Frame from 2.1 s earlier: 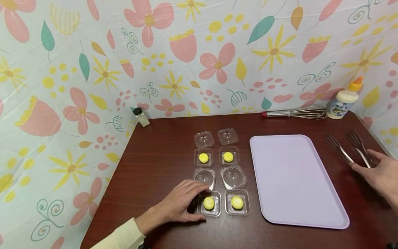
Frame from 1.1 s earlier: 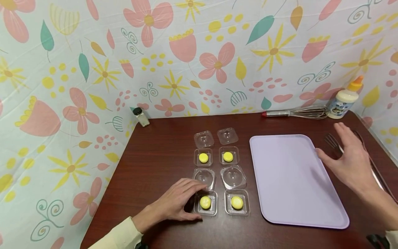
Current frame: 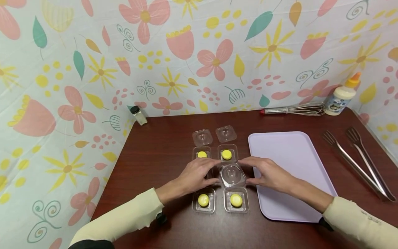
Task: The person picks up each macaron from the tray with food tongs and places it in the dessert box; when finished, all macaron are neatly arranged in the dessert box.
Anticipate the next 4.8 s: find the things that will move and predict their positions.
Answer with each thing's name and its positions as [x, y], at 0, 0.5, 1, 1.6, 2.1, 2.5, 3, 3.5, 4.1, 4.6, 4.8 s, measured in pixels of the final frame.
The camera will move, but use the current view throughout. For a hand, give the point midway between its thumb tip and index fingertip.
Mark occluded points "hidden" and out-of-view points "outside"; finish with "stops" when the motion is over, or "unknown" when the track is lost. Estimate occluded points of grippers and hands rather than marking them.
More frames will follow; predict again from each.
clear domed plastic lid: [233, 174] [232, 173] [233, 172] [233, 165] [235, 162] [233, 153] [236, 152] [237, 160] [238, 181] [237, 197] [237, 198]
left hand: [227, 171] [231, 172] [232, 170] [232, 165] [231, 161] [230, 158] [233, 158] [235, 160] [237, 180] [238, 196] [238, 199]
right hand: [247, 172] [247, 176] [247, 173] [248, 166] [251, 166] [252, 157] [250, 156] [251, 161] [252, 180] [251, 196] [251, 198]

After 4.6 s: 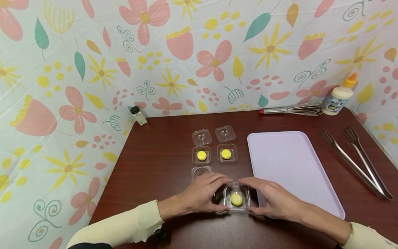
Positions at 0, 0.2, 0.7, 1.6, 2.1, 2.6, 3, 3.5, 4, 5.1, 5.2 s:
clear domed plastic lid: [201, 174] [201, 174] [201, 174] [201, 174] [201, 174] [201, 174] [201, 174] [200, 176] [200, 176] [198, 166] [198, 165]
left hand: [237, 195] [237, 198] [237, 200] [237, 199] [227, 184] [205, 173] [197, 173] [199, 176] [200, 176] [199, 166] [199, 165]
right hand: [250, 195] [250, 197] [248, 198] [248, 197] [244, 185] [226, 171] [219, 171] [216, 174] [216, 175] [215, 168] [215, 167]

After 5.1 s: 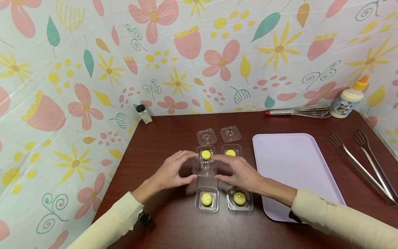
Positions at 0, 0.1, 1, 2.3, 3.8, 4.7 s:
clear domed plastic lid: [205, 166] [205, 165] [209, 155] [208, 171] [207, 198] [207, 195]
left hand: [204, 166] [204, 164] [207, 157] [209, 172] [211, 199] [211, 197]
right hand: [219, 168] [220, 167] [225, 161] [220, 172] [219, 200] [219, 198]

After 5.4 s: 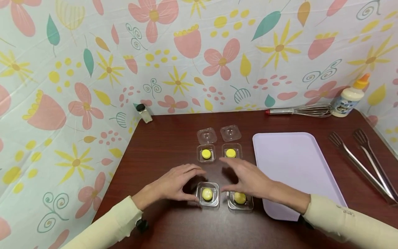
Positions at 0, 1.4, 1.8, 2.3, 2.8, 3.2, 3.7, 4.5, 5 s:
clear domed plastic lid: [231, 133] [231, 133] [230, 133] [230, 127] [230, 125] [230, 122] [229, 123] [234, 125] [231, 135]
left hand: [210, 186] [232, 131] [232, 132] [233, 127] [232, 124] [229, 123] [227, 126] [232, 127] [233, 136]
right hand: [227, 173] [243, 131] [241, 131] [241, 126] [244, 123] [245, 126] [244, 125] [243, 128] [243, 137]

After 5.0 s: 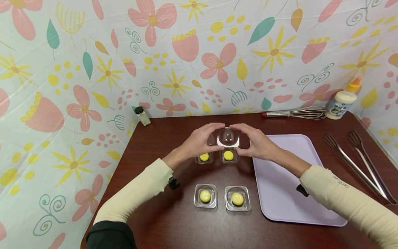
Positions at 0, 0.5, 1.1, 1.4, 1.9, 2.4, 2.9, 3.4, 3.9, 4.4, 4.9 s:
clear domed plastic lid: [228, 136] [230, 146] [229, 153] stops
left hand: [231, 137] [232, 146] [234, 153] [233, 154] [233, 155] [233, 153] [221, 142] [206, 135] [203, 137] stops
right hand: [240, 138] [242, 145] [242, 152] [242, 153] [241, 153] [241, 152] [238, 145] [226, 138] [220, 137] [216, 137] [215, 135]

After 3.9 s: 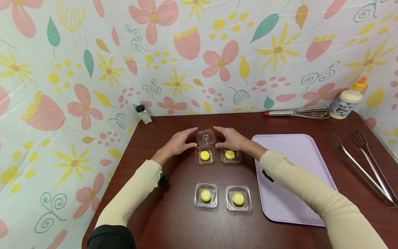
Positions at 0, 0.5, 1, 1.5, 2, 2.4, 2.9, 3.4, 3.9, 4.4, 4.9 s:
left hand: [204, 136] [207, 138] [207, 137] [207, 135] [207, 135] [207, 137] [205, 136] [205, 136] [206, 138] [204, 141] [203, 145]
right hand: [221, 136] [217, 136] [216, 134] [216, 132] [216, 134] [218, 138] [219, 138] [218, 137] [218, 137] [213, 139] [213, 144]

